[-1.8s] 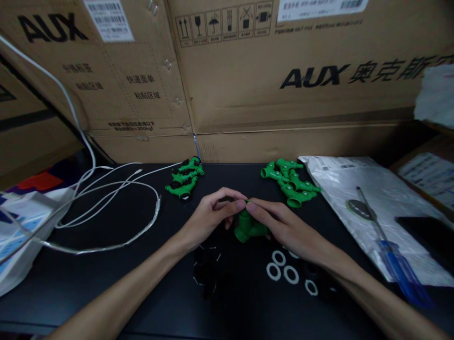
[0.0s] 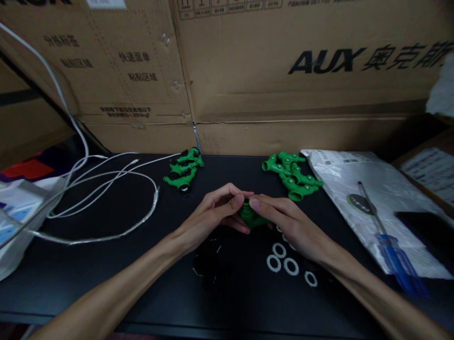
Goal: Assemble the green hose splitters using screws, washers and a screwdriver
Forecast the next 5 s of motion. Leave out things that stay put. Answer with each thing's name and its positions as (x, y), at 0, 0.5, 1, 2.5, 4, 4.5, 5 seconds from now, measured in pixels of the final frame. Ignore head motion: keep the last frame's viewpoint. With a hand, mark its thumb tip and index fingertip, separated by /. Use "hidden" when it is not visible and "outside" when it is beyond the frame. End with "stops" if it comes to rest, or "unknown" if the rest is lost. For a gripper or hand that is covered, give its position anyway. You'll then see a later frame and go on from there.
green hose splitter: (250, 215) (250, 216) (251, 219) (313, 171) (264, 221) (268, 223) (267, 227)
left hand: (248, 195)/(253, 200) (247, 197)/(252, 203) (248, 201)/(253, 206) (297, 230)/(302, 234) (251, 190)/(250, 191) (251, 192)/(254, 193) (251, 194)/(255, 194)
right hand: (248, 199)/(246, 221) (249, 203)/(257, 229) (246, 203)/(256, 229) (316, 148)/(295, 150) (247, 198)/(240, 205) (252, 191)/(243, 207) (250, 194)/(237, 207)

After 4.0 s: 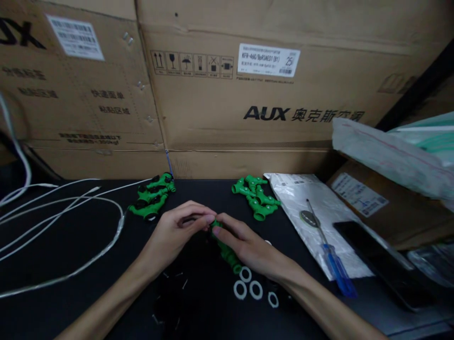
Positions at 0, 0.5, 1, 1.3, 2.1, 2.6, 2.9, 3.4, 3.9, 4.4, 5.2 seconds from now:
green hose splitter: (226, 248) (229, 250) (228, 254) (228, 254) (229, 253) (226, 249) (225, 249) (226, 249) (230, 246) (216, 231) (209, 222)
left hand: (214, 219)/(215, 219) (214, 221)/(219, 220) (214, 223)/(219, 221) (216, 225)/(220, 220) (222, 226)/(228, 212) (217, 229)/(226, 213) (215, 228)/(225, 215) (217, 230)/(225, 218) (218, 230)/(225, 214) (208, 211)/(207, 216) (208, 211)/(213, 227)
right hand: (209, 227)/(205, 234) (214, 220)/(207, 236) (211, 224)/(201, 237) (211, 224)/(202, 234) (213, 221)/(208, 237) (215, 221)/(205, 229) (216, 222)/(209, 240) (215, 222)/(202, 233) (219, 216)/(209, 224) (229, 203)/(210, 216) (225, 215)/(227, 216)

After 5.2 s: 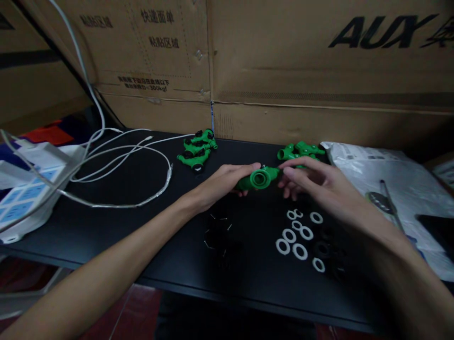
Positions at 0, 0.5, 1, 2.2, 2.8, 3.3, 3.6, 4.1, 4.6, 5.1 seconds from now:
green hose splitter: (259, 178) (247, 170) (248, 173) (248, 177) (246, 176) (245, 179) (246, 180) (247, 182) (257, 178) (257, 180)
white washer: (289, 235) (289, 235) (289, 235) (289, 235) (297, 236) (283, 200) (261, 159) (257, 172) (261, 177) (262, 180)
left hand: (262, 165)/(261, 183) (246, 159)/(252, 171) (247, 162)/(254, 173) (249, 164)/(257, 173) (247, 164)/(256, 175) (250, 161)/(259, 175) (254, 160)/(260, 176) (258, 165)/(259, 180) (262, 180)/(262, 170) (258, 186)/(259, 168)
right hand: (283, 171)/(279, 175) (278, 195)/(273, 188) (300, 206)/(295, 204) (291, 237)/(288, 223) (297, 235)/(290, 230) (287, 192)/(280, 196) (279, 170)/(270, 168) (269, 184)/(259, 179) (266, 179)/(260, 172) (261, 184)/(262, 175)

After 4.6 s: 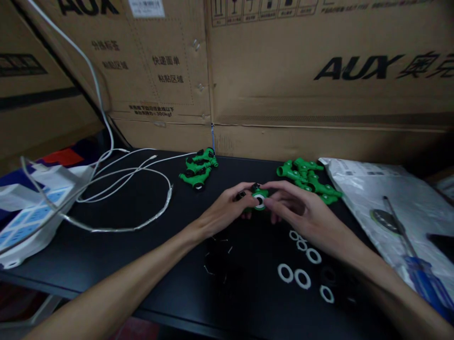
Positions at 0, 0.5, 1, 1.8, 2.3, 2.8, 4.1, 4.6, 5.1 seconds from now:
green hose splitter: (258, 197) (258, 200) (257, 200) (259, 198) (257, 197) (256, 199) (255, 202) (245, 195) (247, 197)
white washer: (260, 200) (261, 203) (261, 204) (263, 203) (259, 200) (259, 199) (266, 207) (255, 193) (256, 194)
black threaded collar nut: (329, 277) (329, 277) (329, 277) (329, 277) (329, 277) (329, 277) (329, 277) (327, 266) (325, 255)
left hand: (262, 200)/(263, 189) (259, 206)/(260, 186) (260, 206)/(260, 185) (261, 206)/(260, 183) (261, 197)/(263, 183) (255, 188)/(266, 193) (265, 194)/(264, 197) (250, 178)/(254, 186) (254, 183)/(254, 188)
right hand: (266, 200)/(260, 192) (262, 205)/(262, 195) (261, 208)/(258, 199) (264, 206)/(262, 205) (262, 207)/(259, 200) (265, 201)/(257, 193) (272, 205)/(271, 189) unknown

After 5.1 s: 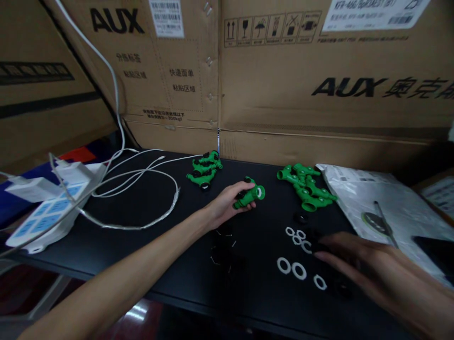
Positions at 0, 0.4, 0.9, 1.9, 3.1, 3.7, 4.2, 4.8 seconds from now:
green hose splitter: (250, 195) (249, 195) (252, 197) (252, 197) (251, 199) (252, 200) (254, 200) (255, 203)
black threaded collar nut: (319, 247) (277, 188) (270, 196) (268, 198) (265, 198) (265, 200) (268, 202) (267, 205)
left hand: (257, 183)/(256, 188) (254, 184)/(258, 187) (261, 192)/(259, 192) (260, 191)/(257, 193) (257, 189)/(259, 192) (259, 192)/(259, 194) (266, 199)/(262, 195) (266, 197)/(263, 201)
right hand: (322, 248)/(316, 252) (273, 195)/(268, 185) (269, 205)/(264, 191) (270, 208)/(269, 194) (274, 206)/(271, 189) (271, 212)/(268, 194) (268, 210)/(271, 204) (267, 216)/(265, 200)

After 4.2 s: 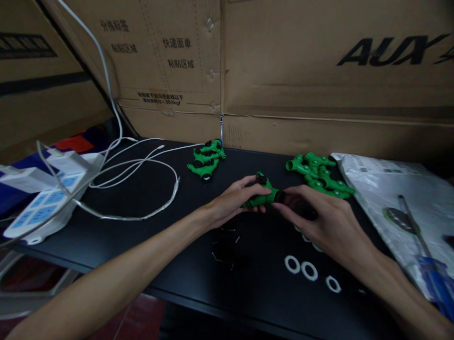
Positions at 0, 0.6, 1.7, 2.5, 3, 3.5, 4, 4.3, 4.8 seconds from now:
green hose splitter: (261, 194) (262, 197) (260, 197) (261, 195) (264, 196) (263, 193) (264, 194) (265, 194) (252, 187)
black threaded collar nut: (279, 197) (278, 200) (275, 204) (276, 203) (279, 204) (278, 201) (279, 203) (280, 204) (265, 184)
left hand: (275, 192)/(269, 188) (275, 191)/(271, 195) (272, 177)/(267, 190) (272, 176)/(270, 186) (278, 179)/(274, 179) (275, 176)/(273, 178) (275, 177)/(274, 178) (277, 180)/(274, 175) (257, 164)/(263, 186)
right hand: (277, 205)/(281, 198) (276, 211)/(274, 193) (270, 214)/(275, 207) (268, 211)/(272, 200) (277, 201)/(286, 225) (270, 207)/(278, 213) (271, 207)/(278, 216) (275, 198)/(280, 223) (310, 241)/(315, 249)

